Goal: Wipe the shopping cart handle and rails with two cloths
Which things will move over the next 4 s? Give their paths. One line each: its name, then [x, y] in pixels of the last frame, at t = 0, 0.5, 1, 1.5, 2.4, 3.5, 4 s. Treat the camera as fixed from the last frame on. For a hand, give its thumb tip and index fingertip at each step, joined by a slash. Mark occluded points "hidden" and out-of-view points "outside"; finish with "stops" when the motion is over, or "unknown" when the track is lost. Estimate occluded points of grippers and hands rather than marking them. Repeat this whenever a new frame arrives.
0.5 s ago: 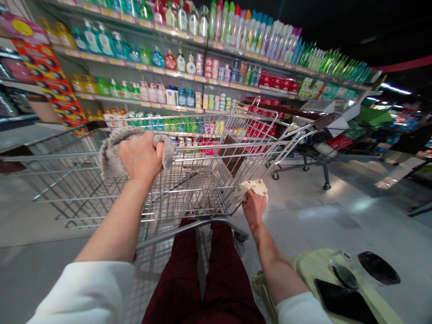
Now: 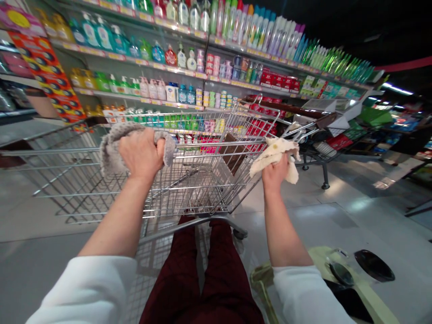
cream polka-dot cloth: [275, 156] [235, 199] [261, 153] [239, 183] [227, 189] [217, 190] [219, 164]
right hand: [269, 161]/[273, 152] [234, 207]/[230, 202] [250, 162]/[253, 151] [229, 195]/[230, 191] [217, 201]/[216, 196] [210, 201]/[208, 200] [203, 178]/[206, 175]

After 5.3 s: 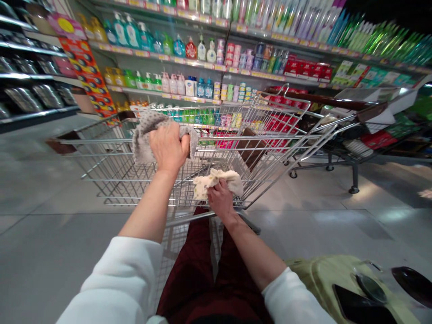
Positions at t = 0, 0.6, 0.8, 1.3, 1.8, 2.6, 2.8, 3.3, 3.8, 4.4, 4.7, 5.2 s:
grey cloth: [154, 134] [154, 134] [154, 134] [153, 135] [155, 133] [193, 169] [191, 184] [187, 142] [193, 183] [180, 177] [179, 183] [176, 178]
cream polka-dot cloth: [218, 183] [211, 172] [211, 184] [237, 168] [246, 155] [251, 139] stops
left hand: [183, 136]/[183, 134] [184, 136]/[183, 135] [183, 136]/[182, 135] [183, 136]/[180, 135] [183, 136]/[181, 136] [207, 177]/[204, 171] [203, 188]/[199, 182] [221, 156]/[214, 145] [204, 193]/[203, 186] [196, 186]/[197, 183] [193, 190]/[194, 187] [194, 185]/[189, 184]
right hand: [209, 193]/[206, 190] [199, 188]/[199, 188] [200, 197]/[197, 196] [225, 181]/[225, 178] [241, 165]/[238, 165] [239, 132]/[240, 133] stops

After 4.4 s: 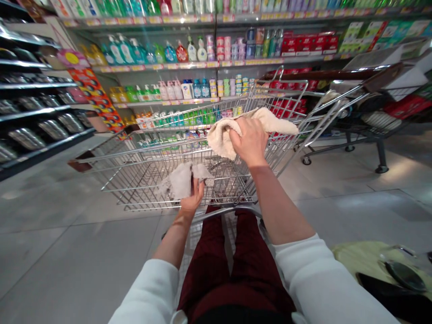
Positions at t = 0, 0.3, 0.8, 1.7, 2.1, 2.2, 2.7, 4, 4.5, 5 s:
grey cloth: [184, 179] [184, 184] [180, 180] [187, 187] [174, 176] [173, 170] [178, 188] [174, 183] stops
left hand: [201, 185]/[202, 182] [198, 189]/[199, 186] [198, 185]/[195, 184] [203, 190]/[197, 182] [195, 180]/[189, 173] [193, 173]/[185, 165] [195, 190]/[188, 180] [187, 187]/[181, 179] [188, 186]/[182, 179] [192, 183]/[186, 176]

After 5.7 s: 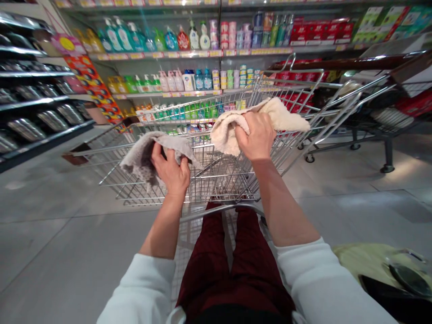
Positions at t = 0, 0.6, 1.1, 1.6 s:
grey cloth: [154, 154] [164, 172] [166, 184] [124, 168]
left hand: [183, 160]/[174, 147] [175, 175]/[169, 164] [182, 189]/[181, 185] [154, 164]/[139, 157]

